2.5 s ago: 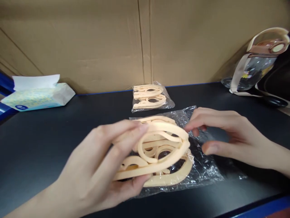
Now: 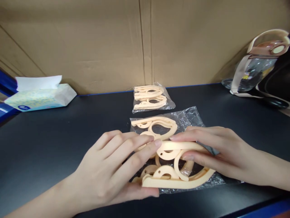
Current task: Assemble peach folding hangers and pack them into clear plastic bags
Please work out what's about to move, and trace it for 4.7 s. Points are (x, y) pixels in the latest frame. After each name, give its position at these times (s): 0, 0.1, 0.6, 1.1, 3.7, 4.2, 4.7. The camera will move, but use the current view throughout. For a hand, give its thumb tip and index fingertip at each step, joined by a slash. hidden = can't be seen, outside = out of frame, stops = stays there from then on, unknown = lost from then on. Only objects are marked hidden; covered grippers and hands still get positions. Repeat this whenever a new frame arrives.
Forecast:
peach folding hanger: (178, 165) (178, 165) (185, 156) (184, 158) (194, 137) (183, 142) (171, 147)
clear plastic bag of hangers: (168, 136) (168, 136) (168, 136) (168, 136) (168, 158) stops
left hand: (161, 185)/(157, 143) (161, 188)/(157, 142) (145, 160)/(149, 158) (149, 164)/(156, 151) (144, 155)/(149, 127) (144, 156)/(150, 129) (144, 155)/(150, 129)
right hand: (184, 155)/(165, 144) (185, 154)/(166, 140) (182, 148)/(170, 137) (181, 149)/(169, 139) (202, 145)/(200, 135) unknown

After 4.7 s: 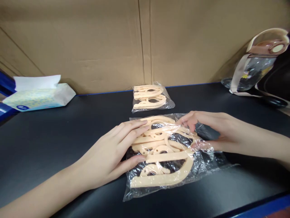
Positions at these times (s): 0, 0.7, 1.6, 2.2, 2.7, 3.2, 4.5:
peach folding hanger: (171, 145) (162, 147) (158, 148) stops
left hand: (144, 154)/(150, 128) (149, 173)/(152, 132) (146, 160)/(154, 132) (145, 159)/(153, 132) (145, 161)/(154, 135) (145, 162)/(155, 136) (148, 164)/(156, 132)
right hand: (190, 149)/(194, 135) (190, 144)/(194, 139) (186, 144)/(190, 139) (187, 143)/(192, 140) (188, 139)/(191, 143) (190, 119)/(192, 111) (178, 154)/(156, 140)

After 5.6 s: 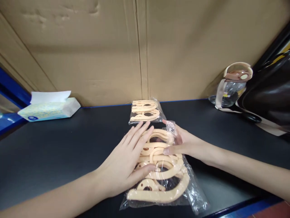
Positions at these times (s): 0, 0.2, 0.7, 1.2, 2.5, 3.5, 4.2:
peach folding hanger: (161, 162) (178, 159) (180, 105) hidden hidden hidden hidden
clear plastic bag of hangers: (161, 168) (180, 161) (182, 106) (146, 105) (146, 108) stops
left hand: (155, 160)/(155, 126) (159, 118)/(163, 112) (152, 120)/(155, 112) (140, 122)/(144, 121) (147, 160)/(148, 138) (145, 158)/(147, 139) (145, 157)/(147, 138)
right hand: (163, 154)/(158, 121) (179, 146)/(173, 117) (183, 97)/(183, 84) (148, 102)/(152, 88) (147, 154)/(145, 134) (152, 153)/(147, 134) (152, 153)/(147, 133)

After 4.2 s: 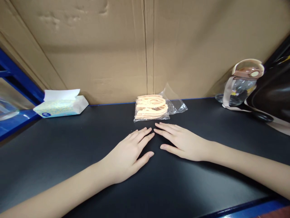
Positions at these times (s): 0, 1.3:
clear plastic bag of hangers: (153, 105) (152, 100)
left hand: (153, 152)/(154, 134) (144, 89)/(143, 90)
right hand: (160, 148)/(154, 130) (157, 97)/(157, 99)

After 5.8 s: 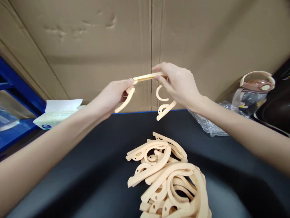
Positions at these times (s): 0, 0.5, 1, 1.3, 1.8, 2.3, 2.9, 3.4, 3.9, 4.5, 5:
peach folding hanger: (152, 82) (156, 90) (159, 96) (148, 107) (145, 121) (162, 108) (165, 102) (166, 106) (171, 107) (158, 115) hidden
peach hanger end clip: (126, 99) (138, 115) (134, 111) stops
peach hanger arm piece: hidden hidden hidden hidden (171, 111) (175, 116) stops
peach hanger hook: hidden hidden hidden hidden hidden hidden (155, 103) (159, 111) (152, 117) stops
peach hanger end clip: hidden hidden hidden hidden hidden hidden hidden hidden hidden (147, 129) (131, 117)
left hand: (134, 81)/(137, 89) (146, 104)/(144, 102) (154, 99)/(159, 107) (153, 100)/(154, 102) (160, 109)/(159, 112) (167, 101)/(165, 100) (161, 96)/(159, 95) (167, 104)/(164, 104) (158, 108)/(156, 108) (165, 107)/(164, 108) (144, 106)/(141, 104)

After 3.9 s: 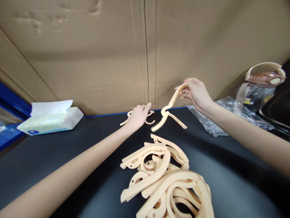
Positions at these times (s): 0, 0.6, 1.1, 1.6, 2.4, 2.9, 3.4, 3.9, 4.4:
peach folding hanger: (170, 106) (156, 116) hidden hidden hidden hidden hidden hidden hidden
peach folding hanger: hidden hidden hidden (147, 163) (163, 116) (179, 123) (181, 120) (155, 95) (137, 102)
peach hanger end clip: hidden (144, 132) (127, 119) (125, 125) (125, 125) hidden hidden hidden hidden
peach hanger arm piece: hidden hidden (181, 104) (175, 114) hidden hidden (175, 116) stops
peach hanger end clip: hidden hidden hidden hidden (139, 125) (147, 112) (135, 121) hidden hidden
left hand: (156, 107)/(154, 108) (163, 107)/(162, 108) (140, 106)/(138, 103) (139, 171)/(137, 158) (147, 110)/(147, 112) (157, 105)/(154, 104) (137, 115)/(134, 110) (136, 103)/(145, 107) (126, 90)/(146, 100)
right hand: (182, 82)/(183, 84) (164, 116)/(162, 119) (175, 97)/(174, 100) (185, 119)/(176, 120) (157, 104)/(156, 109) (157, 105)/(158, 111) (170, 88)/(171, 93) (184, 85)/(192, 83) (164, 103)/(174, 103)

